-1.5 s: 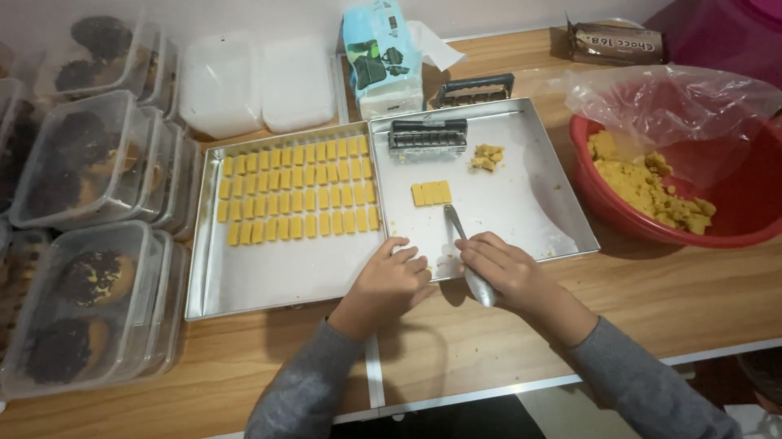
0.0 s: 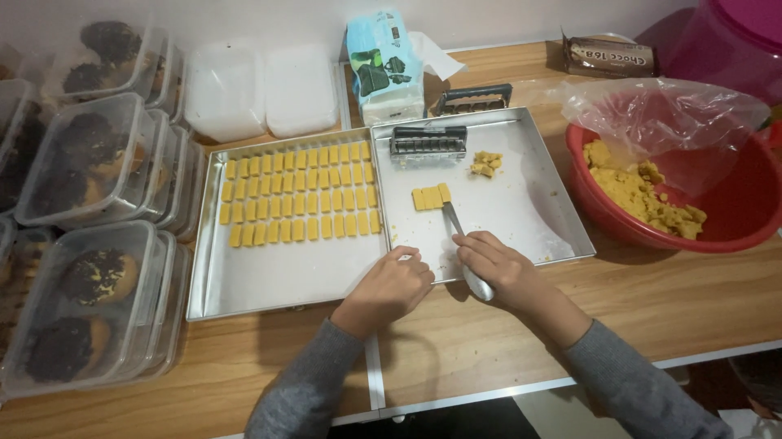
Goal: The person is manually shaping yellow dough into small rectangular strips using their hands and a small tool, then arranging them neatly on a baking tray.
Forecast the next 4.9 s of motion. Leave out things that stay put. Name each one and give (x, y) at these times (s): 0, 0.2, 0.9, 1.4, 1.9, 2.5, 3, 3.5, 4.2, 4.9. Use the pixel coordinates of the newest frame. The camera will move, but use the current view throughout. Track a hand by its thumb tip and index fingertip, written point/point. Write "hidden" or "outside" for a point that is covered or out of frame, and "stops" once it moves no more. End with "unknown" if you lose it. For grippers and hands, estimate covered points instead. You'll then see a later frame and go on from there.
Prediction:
metal knife: (466, 251) (466, 250) (463, 239) (454, 247) (439, 271) (459, 265) (448, 274) (453, 273) (469, 260) (493, 238)
yellow dough strip: (444, 193) (444, 189) (442, 189) (430, 188) (404, 206) (403, 209) (409, 209) (415, 212) (414, 219) (428, 229)
left hand: (433, 279)/(424, 287) (434, 281)/(424, 286) (431, 281)/(422, 286) (426, 263)/(423, 259) (412, 208)/(406, 205) (398, 204)/(396, 191) (407, 215)/(404, 193) (414, 222)/(411, 199) (417, 219)/(415, 200) (431, 236)/(434, 217)
right hand: (452, 261)/(451, 257) (456, 262)/(454, 258) (458, 273)/(452, 235) (446, 274)/(440, 257) (437, 298)/(431, 286) (459, 288)/(461, 283) (449, 302)/(452, 295) (452, 296)/(454, 291) (468, 274)/(470, 278) (516, 220)/(507, 230)

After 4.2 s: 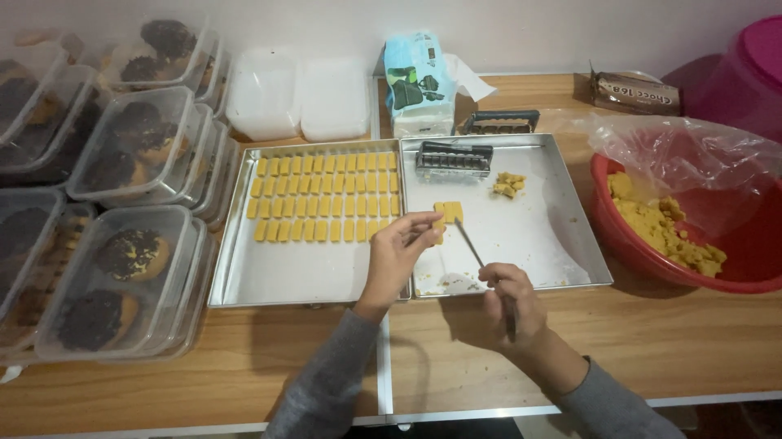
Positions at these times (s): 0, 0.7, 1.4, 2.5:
metal knife: (490, 276) (515, 256) (511, 257) (511, 248)
yellow dough strip: (437, 230) (451, 242) (444, 240) (444, 239)
left hand: (443, 230)/(441, 212) (454, 248)/(459, 230) (440, 228)/(450, 218) (448, 241)/(431, 203)
right hand: (489, 289)/(490, 293) (539, 241)/(529, 250) (542, 237)/(535, 247) (519, 257)/(512, 257)

